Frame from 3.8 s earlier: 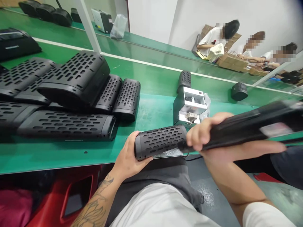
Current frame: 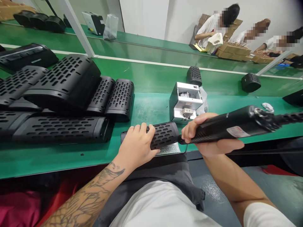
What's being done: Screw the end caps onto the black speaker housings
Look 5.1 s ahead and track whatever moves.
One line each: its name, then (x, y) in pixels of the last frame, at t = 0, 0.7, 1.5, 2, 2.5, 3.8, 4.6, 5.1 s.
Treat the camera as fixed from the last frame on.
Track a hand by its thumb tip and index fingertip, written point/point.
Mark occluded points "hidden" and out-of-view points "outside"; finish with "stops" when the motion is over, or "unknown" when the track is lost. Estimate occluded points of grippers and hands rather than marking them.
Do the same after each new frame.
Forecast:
black electric screwdriver: (223, 127) (212, 137) (236, 101) (216, 97) (207, 145) (221, 91) (191, 122) (146, 168)
left hand: (155, 148)/(150, 130) (156, 148)/(152, 129) (159, 147)/(154, 129) (139, 155)/(128, 129) (142, 154)/(129, 129) (143, 153)/(129, 130) (146, 155)/(130, 130) (147, 158)/(132, 128)
right hand: (241, 150)/(197, 122) (217, 162)/(186, 135) (259, 105)/(215, 96) (226, 95)/(203, 95) (218, 152)/(189, 131) (241, 92)/(209, 88) unknown

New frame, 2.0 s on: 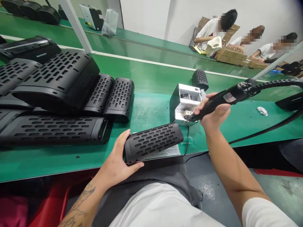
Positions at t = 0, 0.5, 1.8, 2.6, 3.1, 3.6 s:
black electric screwdriver: (220, 101) (224, 155) (227, 96) (202, 129) (162, 182) (136, 206)
left hand: (138, 157)/(128, 130) (141, 156)/(129, 131) (143, 156)/(129, 132) (145, 157)/(130, 132) (147, 160)/(132, 130) (144, 159)/(132, 130)
right hand: (232, 100)/(206, 99) (236, 163)/(201, 138) (249, 99)/(214, 92) unknown

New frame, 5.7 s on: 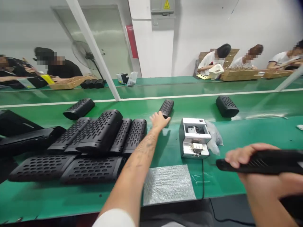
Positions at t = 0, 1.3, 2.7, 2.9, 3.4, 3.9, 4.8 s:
black electric screwdriver: (263, 163) (212, 137) (244, 211) (235, 204) (231, 207) (229, 206) (217, 145)
black slotted speaker housing: (166, 108) (169, 126) stops
black slotted speaker housing: (135, 136) (171, 182) (166, 181) stops
left hand: (167, 119)/(160, 114) (157, 193)/(175, 178) (153, 195)/(144, 166) (153, 196)/(144, 167) (154, 197)/(145, 167) (154, 198)/(144, 167) (152, 195)/(144, 171)
right hand: outside/(253, 152) (216, 139)/(203, 134) outside/(223, 191) outside/(213, 185) outside/(211, 194) outside/(201, 193) (226, 153)/(207, 142)

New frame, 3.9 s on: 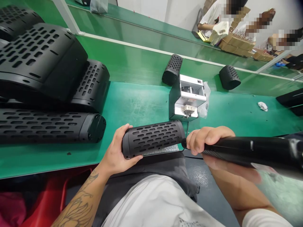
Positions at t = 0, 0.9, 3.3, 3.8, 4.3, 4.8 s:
black electric screwdriver: (246, 151) (225, 100) hidden hidden (289, 214) (226, 169)
left hand: (139, 152)/(128, 125) (138, 150)/(128, 128) (163, 153)/(172, 158) (159, 159)/(168, 168) (153, 164)/(168, 152) (134, 155)/(133, 127)
right hand: (263, 185)/(207, 143) (239, 105)/(209, 99) unknown

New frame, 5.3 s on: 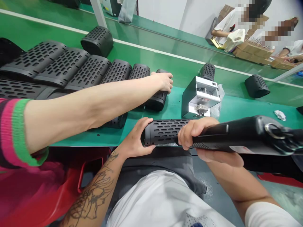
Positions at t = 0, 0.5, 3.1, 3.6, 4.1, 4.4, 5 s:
black electric screwdriver: (232, 136) (293, 124) (184, 143) (215, 113) (237, 92) (243, 94) (278, 121)
black slotted speaker housing: (167, 132) (171, 131) (160, 132) (160, 135) (160, 141) (166, 139) (167, 124)
left hand: (151, 144)/(153, 120) (148, 142)/(149, 116) (154, 147)/(157, 128) (153, 148)/(151, 132) (144, 123)/(166, 120) (155, 133)/(173, 132) (167, 134)/(166, 117)
right hand: (239, 173)/(192, 136) outside/(273, 103) (162, 185)/(153, 152) unknown

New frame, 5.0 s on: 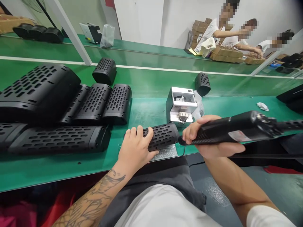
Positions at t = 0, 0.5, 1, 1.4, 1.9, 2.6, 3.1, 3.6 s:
black electric screwdriver: (223, 130) (210, 128) (206, 133) (203, 129) (199, 104) (215, 105) (234, 107) (243, 109)
black slotted speaker housing: (152, 138) (153, 139) (154, 138) (152, 140) (149, 145) (148, 148) (143, 151) (141, 151)
left hand: (153, 148)/(150, 131) (154, 148)/(151, 131) (155, 148)/(151, 131) (152, 150)/(149, 133) (140, 154)/(137, 136) (138, 159)/(126, 139) (131, 165)/(117, 136) (133, 165)/(119, 136)
right hand: (238, 156)/(199, 123) (227, 144)/(190, 130) (229, 150)/(185, 133) (231, 147)/(189, 129) (206, 104)/(192, 102) (226, 111)/(205, 101) (248, 110)/(221, 102) (251, 114)/(218, 103)

